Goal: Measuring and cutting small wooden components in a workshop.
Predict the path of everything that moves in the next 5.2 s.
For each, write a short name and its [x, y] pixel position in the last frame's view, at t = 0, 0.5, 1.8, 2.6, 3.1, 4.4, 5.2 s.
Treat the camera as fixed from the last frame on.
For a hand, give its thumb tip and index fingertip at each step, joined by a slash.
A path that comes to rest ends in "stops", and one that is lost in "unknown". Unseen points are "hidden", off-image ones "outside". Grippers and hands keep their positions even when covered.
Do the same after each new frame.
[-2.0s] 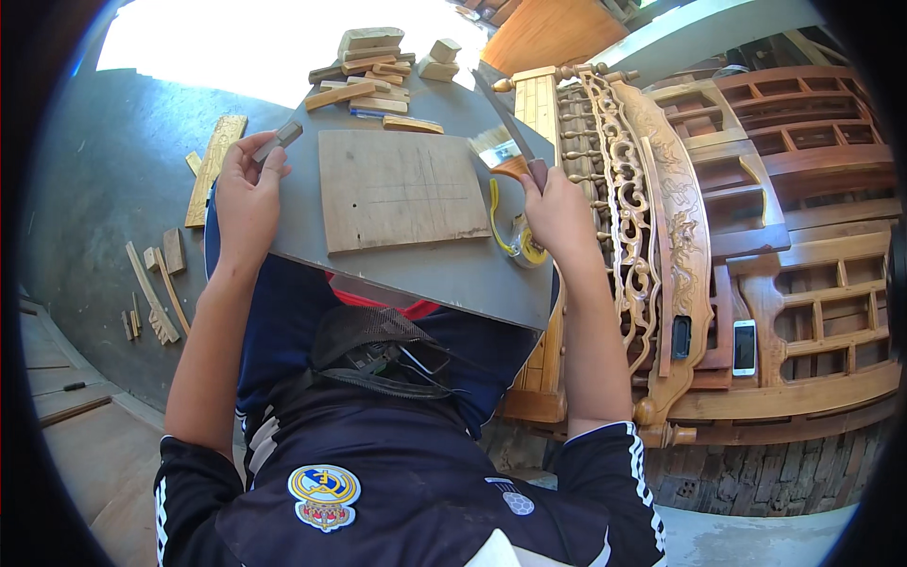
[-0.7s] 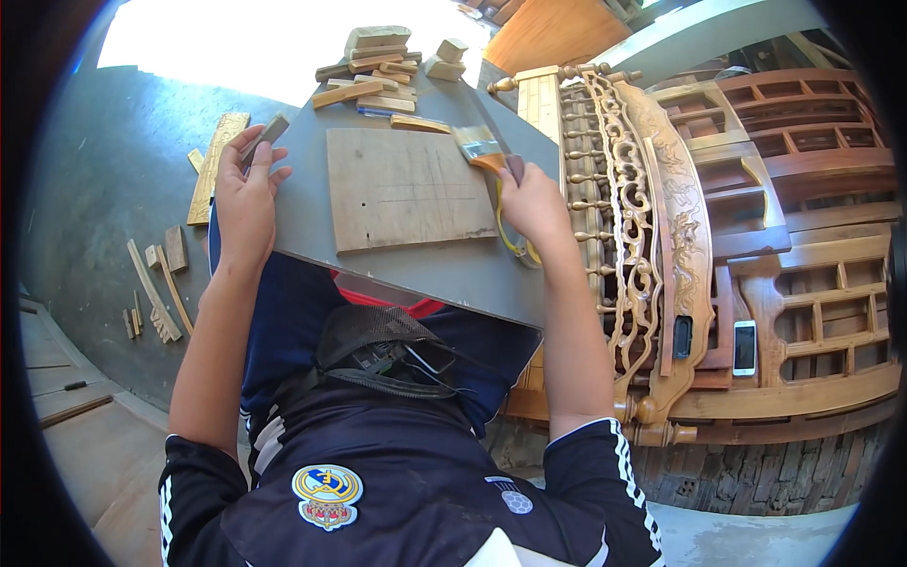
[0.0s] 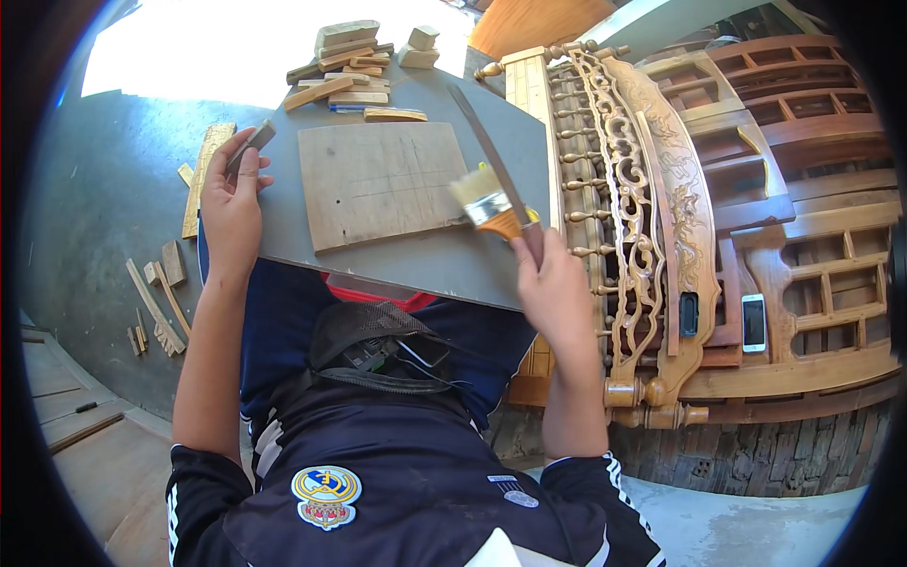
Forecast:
small dark wooden block: [252, 145] [298, 161] [389, 194] stops
long metal file with brown handle: [496, 163] [521, 181] [408, 199] [407, 215] [385, 173] [414, 226] [408, 214]
paintbrush with orange handle: [496, 214] [513, 230] [504, 191] stops
left hand: [251, 148]/[255, 130] [295, 175]/[293, 155] [379, 208]/[377, 194] stops
right hand: [510, 246]/[528, 249] [528, 261]/[541, 271] [436, 284]/[443, 264] [445, 300]/[451, 281] [419, 249]/[423, 233] [452, 312]/[456, 292] [445, 294]/[450, 278]

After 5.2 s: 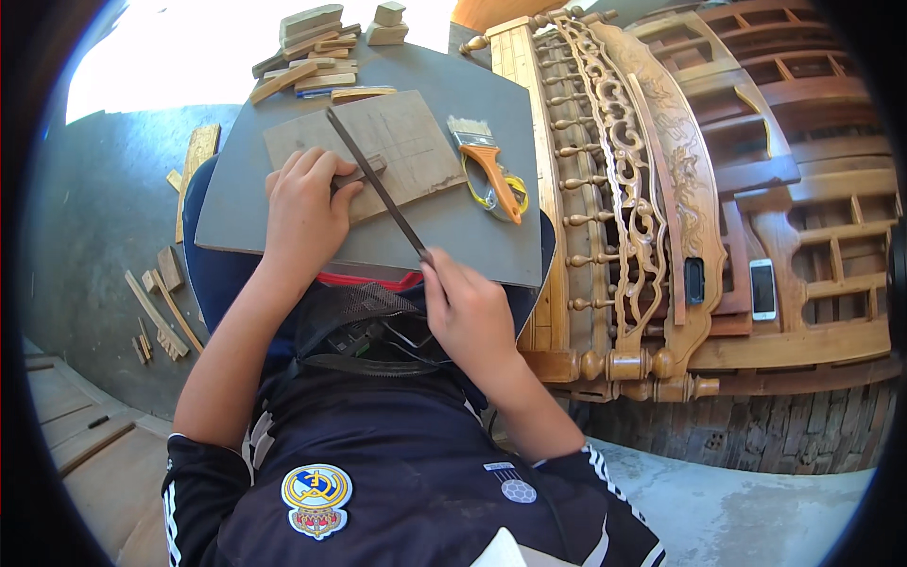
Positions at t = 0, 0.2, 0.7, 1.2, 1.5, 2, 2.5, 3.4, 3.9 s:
small dark wooden block: [361, 170] [365, 168] [370, 179] [386, 187] stops
long metal file with brown handle: [381, 191] [360, 150] [385, 191] [381, 160] [371, 150] [378, 160] [407, 213] [382, 166] [397, 196]
left hand: [351, 186]/[345, 173] [353, 183]/[347, 171] [359, 192]/[353, 179] [374, 198]/[369, 188] stops
right hand: [426, 271]/[430, 254] [398, 219]/[406, 217] [430, 274]/[435, 263] [409, 233]/[415, 222] [404, 229]/[410, 219] [414, 241]/[418, 225] [446, 299]/[451, 283] [422, 248]/[427, 239] [440, 282]/[445, 267]

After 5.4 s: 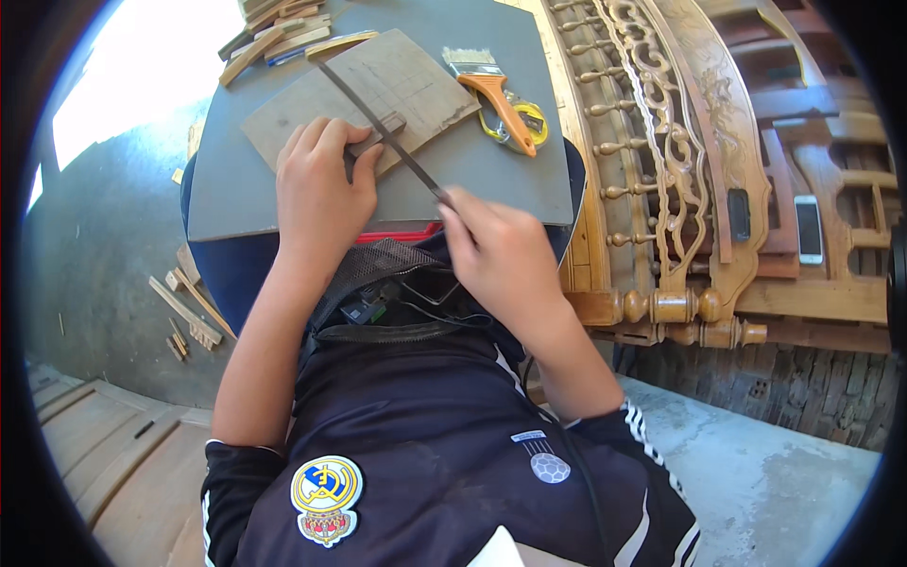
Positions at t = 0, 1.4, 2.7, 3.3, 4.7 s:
long metal file with brown handle: [387, 136] [411, 158] [438, 188] [431, 179] [375, 110]
left hand: [370, 150]/[359, 140] [366, 140]/[354, 125] stops
right hand: [447, 214]/[449, 203] [473, 245]/[477, 235] [497, 274]/[501, 267] [489, 263]/[492, 255] [430, 190]/[434, 178]

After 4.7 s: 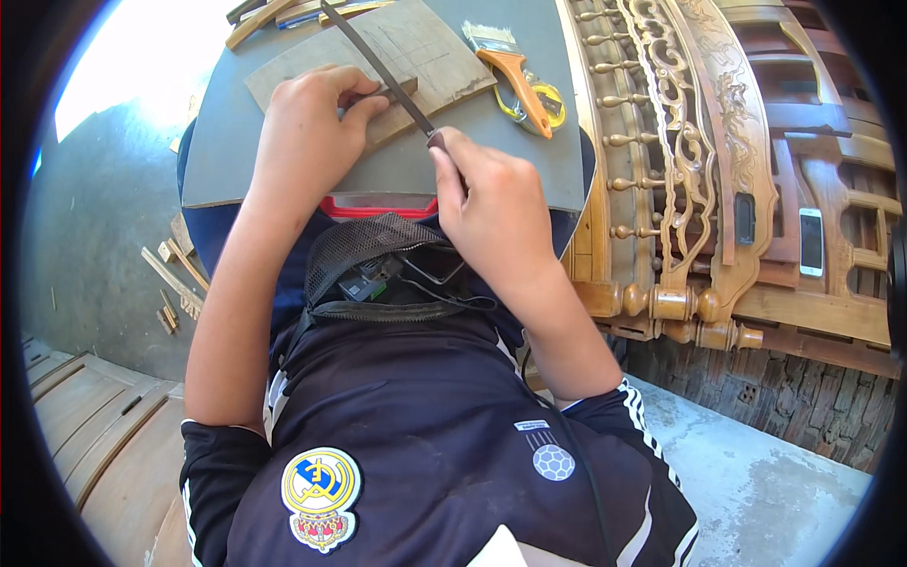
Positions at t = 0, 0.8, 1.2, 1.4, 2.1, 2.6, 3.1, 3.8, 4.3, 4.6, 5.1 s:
long metal file with brown handle: [385, 77] [422, 133] [389, 80] [428, 142] [430, 144] [437, 155] [438, 157] [397, 87] [422, 135] [395, 83] [428, 94]
left hand: [374, 101]/[366, 88] [372, 95]/[363, 83] [374, 99]/[365, 88] [370, 99]/[363, 86] [378, 109]/[373, 91] [376, 106]/[369, 86] [372, 104]/[364, 85] [390, 117]/[382, 101] [376, 104]/[362, 89] [381, 100]/[371, 89] [410, 120]/[403, 112]
right hand: [438, 162]/[443, 150] [476, 236]/[478, 219] [437, 167]/[444, 158] [482, 244]/[484, 218] [485, 246]/[487, 225] [485, 254]/[489, 240] [486, 255]/[492, 246] [436, 169]/[440, 164] [466, 230]/[471, 219] [432, 159]/[440, 157] [468, 167]/[467, 154]

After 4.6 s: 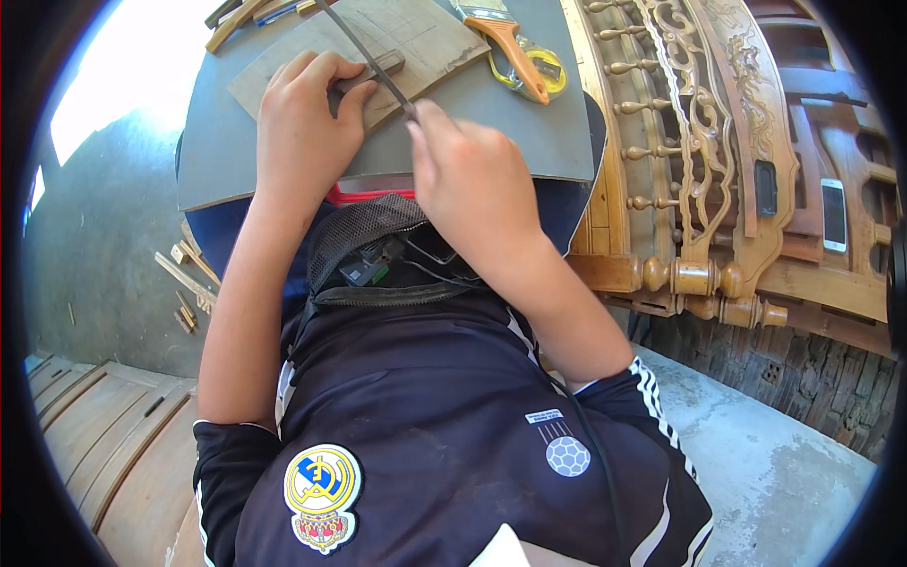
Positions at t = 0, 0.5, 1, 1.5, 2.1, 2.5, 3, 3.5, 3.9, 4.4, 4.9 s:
long metal file with brown handle: [373, 64] [411, 71] [388, 58] [390, 58] [390, 57] [391, 58] [391, 62] [387, 63] stops
left hand: [362, 83]/[350, 73] [395, 100]/[388, 93] [388, 94]/[371, 81] [390, 97]/[373, 82] [389, 97]/[369, 83] [390, 98]/[372, 81] [393, 97]/[375, 82] [390, 94]/[371, 84] stops
right hand: [420, 138]/[429, 135] [460, 144]/[459, 130] [449, 137]/[448, 121] stops

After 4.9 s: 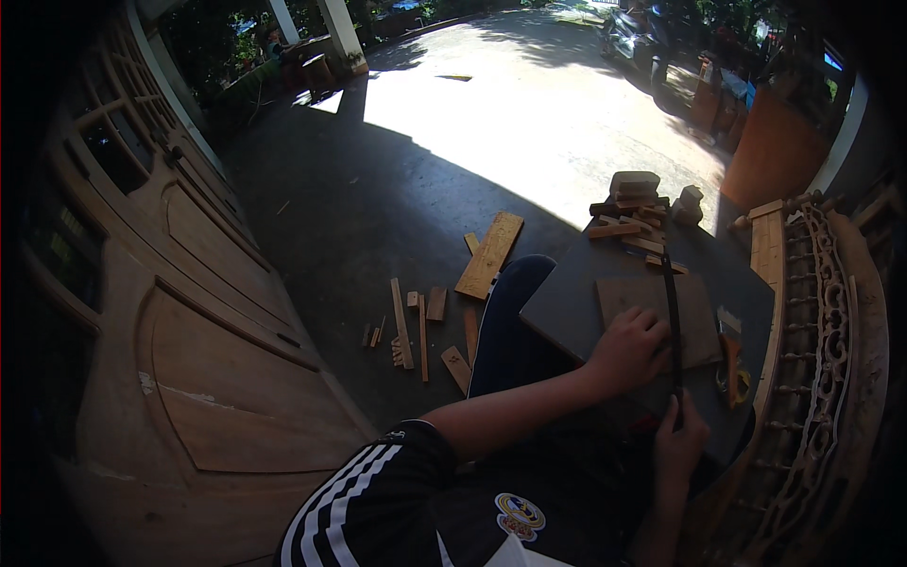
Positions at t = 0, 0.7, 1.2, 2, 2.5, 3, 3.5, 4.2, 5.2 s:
long metal file with brown handle: [675, 327] [680, 332] [667, 330] [666, 331] [667, 323] [663, 324] [668, 329] [682, 344] [665, 350]
left hand: [665, 351]/[660, 337] [668, 354]/[662, 339] [657, 348]/[650, 337] [656, 352]/[659, 340] [656, 354]/[658, 342] [656, 354]/[656, 341] [659, 358]/[656, 347] [671, 375]/[671, 360] [657, 380]/[654, 367]
right hand: [676, 399]/[678, 390] [676, 403]/[680, 392] [661, 398]/[667, 387] [664, 393]/[668, 383] [667, 393]/[673, 381] [666, 395]/[672, 385] [665, 401]/[672, 390] [675, 419]/[682, 408] [661, 423]/[668, 410]

